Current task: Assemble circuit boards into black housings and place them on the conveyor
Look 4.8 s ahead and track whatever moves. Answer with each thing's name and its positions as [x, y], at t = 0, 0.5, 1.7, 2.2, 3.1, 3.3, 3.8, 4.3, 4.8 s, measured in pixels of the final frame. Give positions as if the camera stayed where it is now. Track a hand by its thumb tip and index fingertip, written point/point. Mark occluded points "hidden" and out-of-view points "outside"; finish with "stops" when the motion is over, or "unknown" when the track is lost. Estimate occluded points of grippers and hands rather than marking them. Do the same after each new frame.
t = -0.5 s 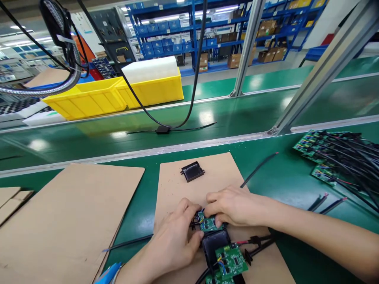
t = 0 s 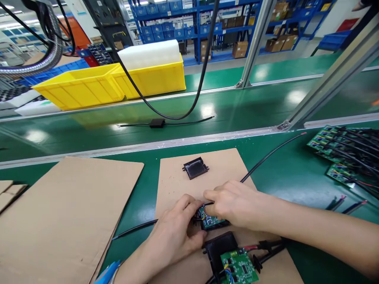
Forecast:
left hand: [200, 231]/[208, 206] [198, 232]/[205, 205] [191, 229]/[200, 210] [188, 230]/[196, 219] [195, 231]/[204, 227] [205, 242]/[223, 231] [198, 237]/[217, 226] [200, 242]/[218, 227] [196, 245]/[220, 222]
right hand: [218, 211]/[218, 216] [218, 213]/[212, 218] [216, 215]/[217, 221] [210, 216]/[215, 219] [210, 225]/[212, 204] [225, 241]/[220, 213] [232, 238]/[222, 209] [242, 214]/[243, 222] [234, 219]/[235, 224]

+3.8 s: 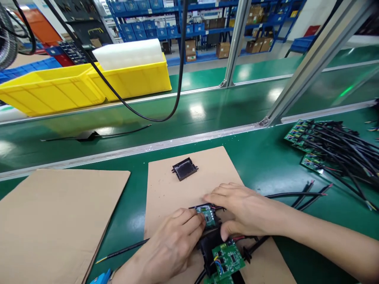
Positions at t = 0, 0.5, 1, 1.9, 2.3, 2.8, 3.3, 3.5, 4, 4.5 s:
black plastic housing: [204, 218] [204, 216] [204, 216] [207, 217] [203, 218] [167, 125] [163, 133] stops
green circuit board with cables: [204, 215] [204, 216] [204, 214] [207, 217] [203, 217] [167, 125] [163, 133] stops
black plastic housing: [184, 169] [184, 169] [184, 169] [184, 169] [184, 169] [184, 169] [199, 205] [200, 208] stops
green circuit board with cables: [227, 259] [227, 259] [227, 259] [227, 259] [227, 259] [227, 259] [231, 265] [234, 265] [211, 242] [197, 208]
left hand: [190, 238]/[209, 224] [192, 242]/[209, 224] [188, 246]/[211, 220] [198, 241]/[216, 218] [194, 236]/[202, 204] [167, 142]/[165, 120] [202, 217]/[200, 190] [231, 280]/[219, 237] [213, 240]/[214, 244] [191, 224]/[191, 196]
right hand: [222, 233]/[212, 207] [231, 209]/[232, 217] [224, 214]/[225, 219] [224, 209]/[226, 219] [229, 212]/[223, 210] [231, 119]/[224, 111] [236, 244]/[238, 243] [241, 251]/[245, 243] [230, 236]/[225, 237] [205, 209]/[197, 207]

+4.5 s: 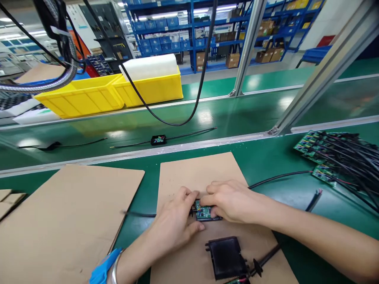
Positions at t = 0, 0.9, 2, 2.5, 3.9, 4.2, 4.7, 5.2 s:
left hand: [199, 224]/[200, 198] [190, 224]/[198, 202] [184, 216]/[191, 212] [189, 217]/[197, 213] [197, 226]/[215, 211] [195, 228]/[214, 208] [199, 226]/[219, 211] [200, 228]/[217, 206]
right hand: [213, 210]/[205, 208] [210, 205]/[209, 209] [206, 208]/[205, 207] [202, 211]/[203, 198] [222, 211]/[222, 215] [224, 210]/[224, 213] [226, 207]/[223, 213] [227, 204]/[221, 209]

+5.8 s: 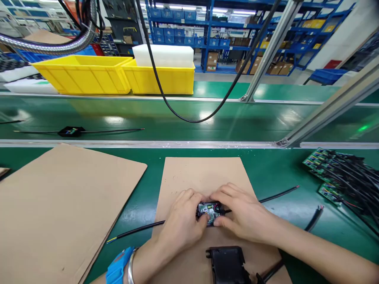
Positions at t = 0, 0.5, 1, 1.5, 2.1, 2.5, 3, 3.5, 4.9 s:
black plastic housing: [209, 214] [215, 216] [219, 212] [232, 215] [220, 118] [160, 128] stops
green circuit board with cables: [208, 214] [214, 216] [219, 212] [232, 215] [220, 118] [160, 128] stops
black plastic housing: [227, 264] [227, 264] [227, 264] [227, 264] [227, 264] [227, 264] [227, 266] [218, 264] [218, 263]
green circuit board with cables: hidden hidden hidden hidden hidden outside [233, 266] [219, 262] [219, 264]
left hand: [202, 216]/[207, 206] [203, 227]/[208, 201] [202, 228]/[219, 212] [211, 221]/[226, 209] [193, 131]/[200, 121] [212, 209]/[214, 195] [237, 274]/[238, 266] [223, 277]/[226, 247] [204, 262]/[217, 257]
right hand: [217, 217]/[212, 204] [214, 216]/[209, 202] [257, 236]/[249, 225] [239, 221]/[235, 212] [273, 133]/[261, 127] [263, 282]/[263, 268] [271, 262]/[273, 268] [241, 274]/[227, 263] [229, 256]/[230, 261]

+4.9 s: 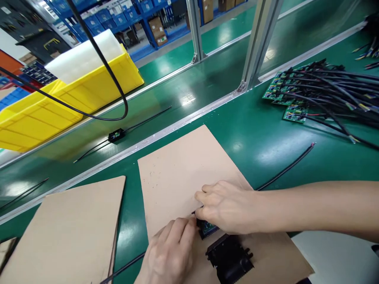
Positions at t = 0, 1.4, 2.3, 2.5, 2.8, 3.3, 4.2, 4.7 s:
black plastic housing: [208, 222] [205, 214] stops
green circuit board with cables: [208, 222] [207, 210] stops
left hand: [186, 230]/[196, 221] [195, 243]/[207, 221] [204, 233]/[209, 216] [205, 229]/[210, 215] [204, 229]/[211, 216] [212, 235]/[212, 218] [179, 229]/[179, 203] [194, 234]/[190, 208]
right hand: [207, 215]/[210, 218] [215, 226]/[208, 209] [231, 199]/[229, 200] [228, 201]/[231, 210] [217, 202]/[221, 209] [220, 202]/[220, 205] [209, 202]/[212, 204] [192, 219]/[193, 207]

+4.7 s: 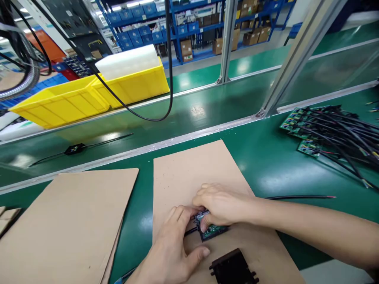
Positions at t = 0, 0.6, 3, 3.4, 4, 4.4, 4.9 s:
black plastic housing: [212, 223] [208, 221] [107, 141] stops
green circuit board with cables: [211, 223] [208, 221] [107, 141] stops
black plastic housing: [233, 270] [233, 270] hidden [204, 233] [216, 248] [216, 248] hidden
black plastic housing: hidden hidden hidden outside [165, 238] [166, 213] [204, 194]
black plastic housing: hidden hidden hidden hidden [194, 212] [200, 196] [212, 207]
right hand: [200, 226]/[202, 214] [210, 222]/[204, 207] unknown

